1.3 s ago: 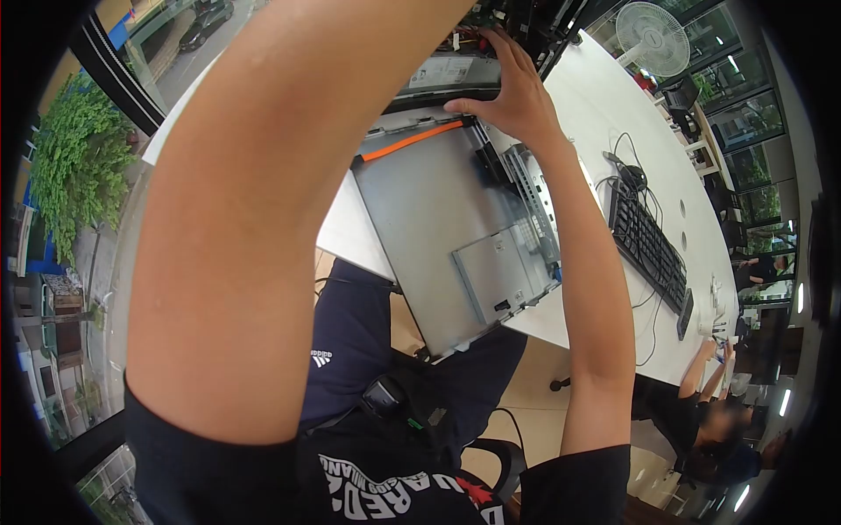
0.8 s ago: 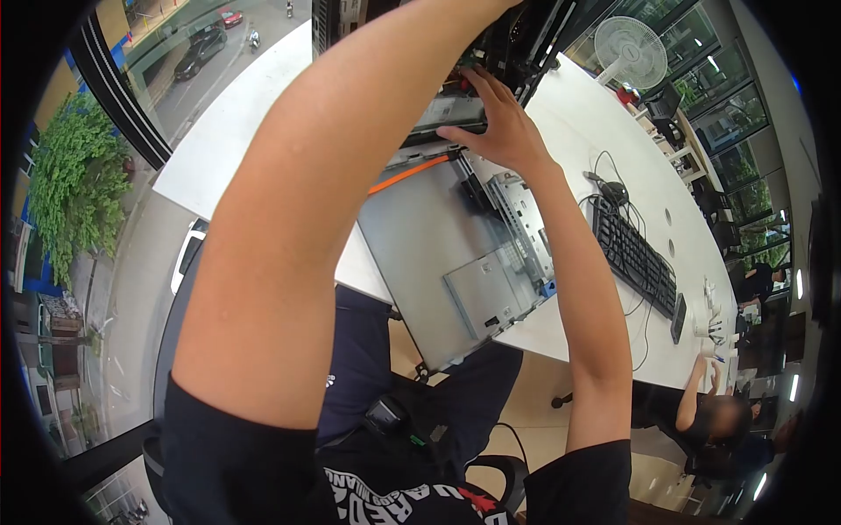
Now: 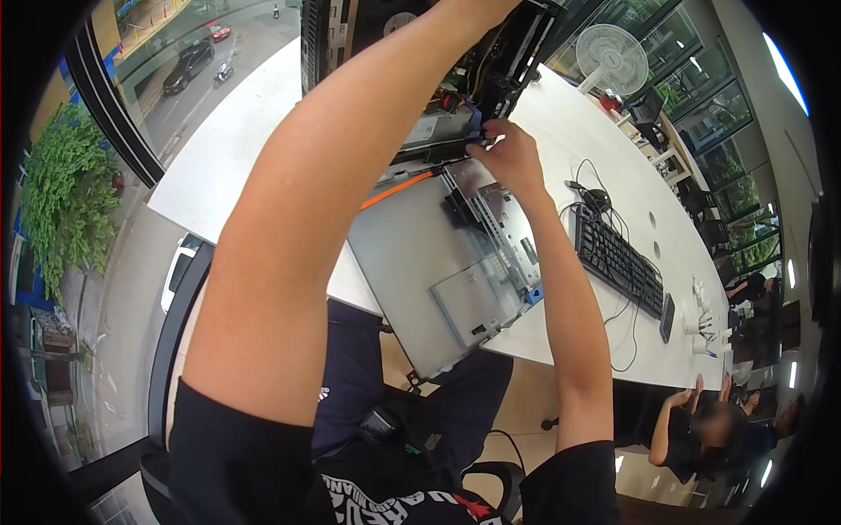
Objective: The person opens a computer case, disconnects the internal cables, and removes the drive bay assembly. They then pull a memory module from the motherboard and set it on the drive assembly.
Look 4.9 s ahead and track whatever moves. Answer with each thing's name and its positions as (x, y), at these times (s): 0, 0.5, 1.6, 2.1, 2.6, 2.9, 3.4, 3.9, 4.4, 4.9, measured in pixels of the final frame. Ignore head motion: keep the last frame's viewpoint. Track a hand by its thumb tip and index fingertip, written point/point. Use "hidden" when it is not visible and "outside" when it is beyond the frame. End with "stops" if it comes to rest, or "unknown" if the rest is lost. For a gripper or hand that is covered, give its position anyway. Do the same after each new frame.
memory module: hidden hidden (556, 205) (533, 214) (523, 217) stops
open black computer case: (453, 76) (454, 73) (447, 70) (435, 85) (439, 87) (443, 87) (453, 92) (497, 126) (497, 126) (473, 99)
left hand: outside outside outside outside (510, 3)/outside (516, 7)/outside (531, 20)/outside (536, 84)/(548, 59) (411, 157)/(434, 133) (409, 94)/(453, 26)
right hand: (472, 148)/(486, 129) (443, 160)/(447, 145) (586, 200)/(587, 194) (572, 216)/(567, 208) (570, 222)/(564, 214) (568, 223)/(565, 214) (579, 222)/(567, 215) (593, 223)/(569, 215) (598, 222)/(572, 218) (601, 224)/(571, 222)

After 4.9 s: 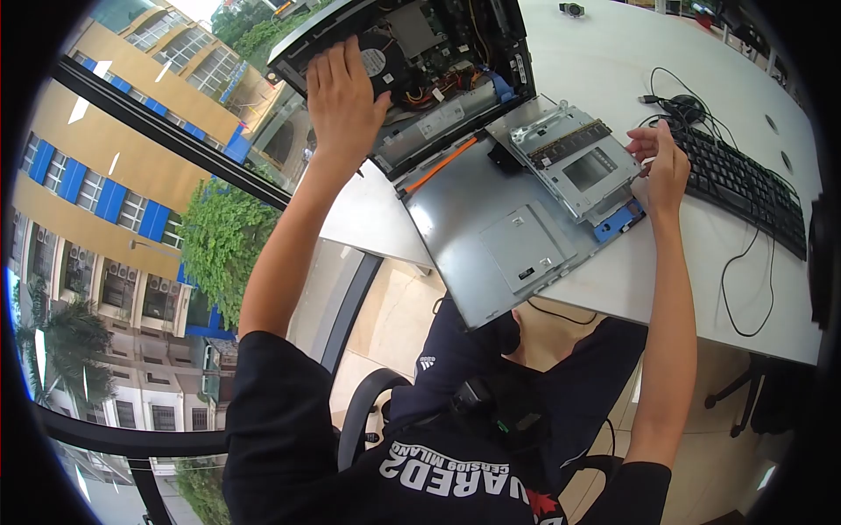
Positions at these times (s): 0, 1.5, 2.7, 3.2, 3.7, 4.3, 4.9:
open black computer case: (414, 68) (409, 68) (412, 73) (417, 78) (417, 83) stops
left hand: (386, 91)/(356, 38) (374, 72)/(344, 29) (378, 77)/(349, 33) (385, 86)/(358, 41) (376, 82)/(345, 37) (369, 74)/(337, 34) (369, 74)/(336, 33)

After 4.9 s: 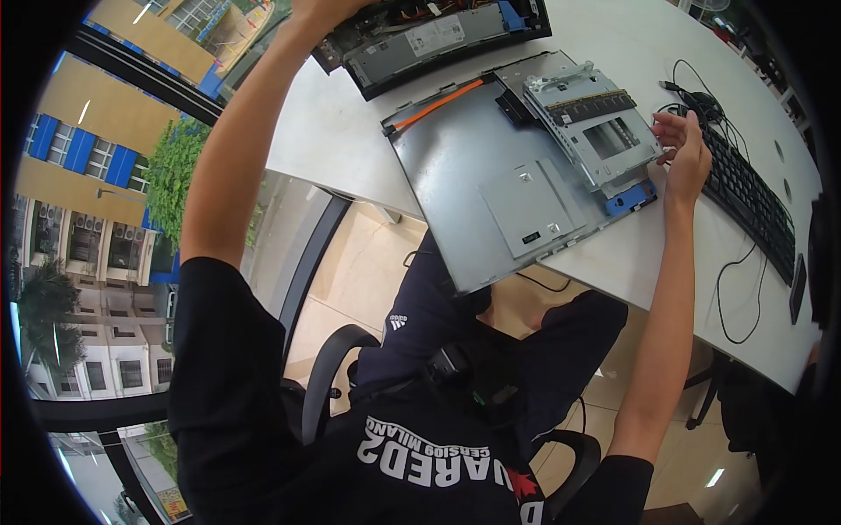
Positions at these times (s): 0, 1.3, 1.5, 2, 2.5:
open black computer case: (427, 16) (434, 7) outside outside outside
left hand: outside (380, 2)/outside (382, 4)/outside outside (443, 29)/outside

